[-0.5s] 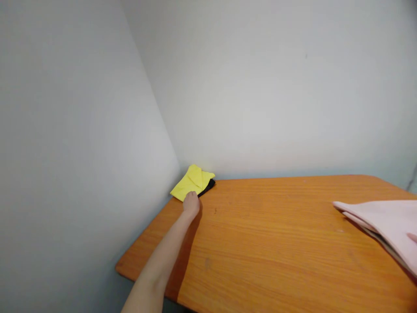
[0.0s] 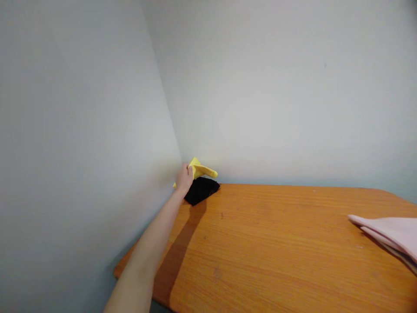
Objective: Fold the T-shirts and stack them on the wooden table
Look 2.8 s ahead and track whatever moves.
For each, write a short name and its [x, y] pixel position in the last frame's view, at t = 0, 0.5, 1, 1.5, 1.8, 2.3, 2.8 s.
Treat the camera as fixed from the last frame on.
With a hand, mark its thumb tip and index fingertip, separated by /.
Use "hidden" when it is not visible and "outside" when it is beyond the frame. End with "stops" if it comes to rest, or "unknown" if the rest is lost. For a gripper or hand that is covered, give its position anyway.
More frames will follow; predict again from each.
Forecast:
yellow T-shirt: [198, 170] outside outside outside hidden [333, 306] outside
left hand: [193, 171]/[192, 173] [230, 256]/[227, 256] [246, 270]/[235, 292] unknown

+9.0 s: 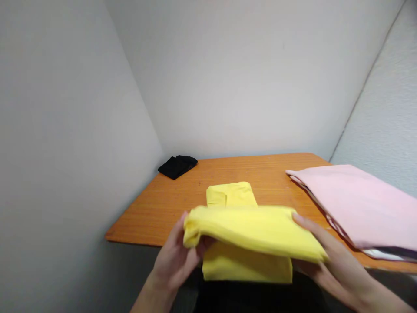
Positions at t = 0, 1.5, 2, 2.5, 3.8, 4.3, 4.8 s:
yellow T-shirt: [248, 233] [334, 177] stops
black T-shirt with heart print: [177, 166] [177, 166] [184, 169] [227, 224] [281, 266] [241, 220] [241, 225]
left hand: [192, 204]/[210, 203] [207, 182]/[202, 177] [197, 181]/[196, 183] [195, 200]/[188, 217] [132, 237]/[135, 212] [210, 196]/[209, 186] [221, 242]/[216, 225]

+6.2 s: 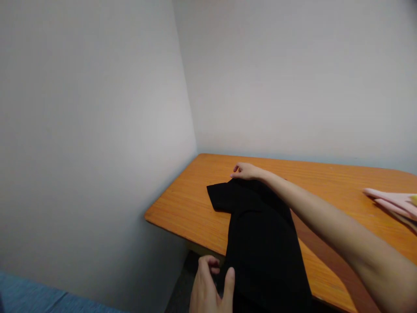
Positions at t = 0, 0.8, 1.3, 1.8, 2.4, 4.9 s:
pink T-shirt: [394, 203] [394, 203] [394, 203] [394, 203] [394, 203] [322, 200]
yellow T-shirt: [414, 200] [414, 200] [414, 200] [414, 200] [414, 200] [308, 185]
black T-shirt with heart print: [262, 239] [259, 235] [259, 233] [257, 230] [261, 238] [277, 222]
left hand: [226, 267]/[220, 266] [214, 185]/[206, 186] [243, 169]/[240, 179] [260, 216]/[259, 200] [221, 230]/[242, 213] [270, 253]/[258, 217]
right hand: [232, 179]/[234, 174] [235, 211]/[242, 195] [228, 219]/[240, 202] [274, 177]/[278, 177] [288, 226]/[275, 212] [294, 223]/[298, 190]

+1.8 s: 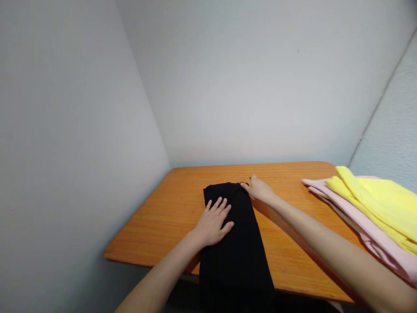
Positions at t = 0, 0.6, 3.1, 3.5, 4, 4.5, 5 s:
pink T-shirt: [365, 229] [365, 229] [263, 198] [163, 140] [149, 176] [149, 174] [141, 167]
yellow T-shirt: [381, 206] [381, 206] [255, 186] [152, 148] [149, 182] [147, 178] [141, 174]
black T-shirt with heart print: [235, 242] [233, 250] [242, 225] [161, 178] [160, 193] [149, 191] [144, 186]
plain black T-shirt: hidden hidden hidden [170, 140] [150, 172] [175, 172] [170, 178]
white T-shirt: hidden hidden hidden [178, 147] [172, 172] [188, 170] [216, 178]
left hand: [233, 225]/[232, 209] [194, 253]/[213, 227] [235, 265]/[226, 229] [147, 202]/[133, 197] [161, 209]/[161, 191] [169, 195]/[172, 183] [170, 180]/[161, 176]
right hand: [242, 183]/[247, 182] [256, 230]/[244, 218] [256, 225]/[255, 193] [174, 173]/[174, 164] [184, 174]/[187, 168] [182, 163]/[186, 165] [237, 168]/[236, 171]

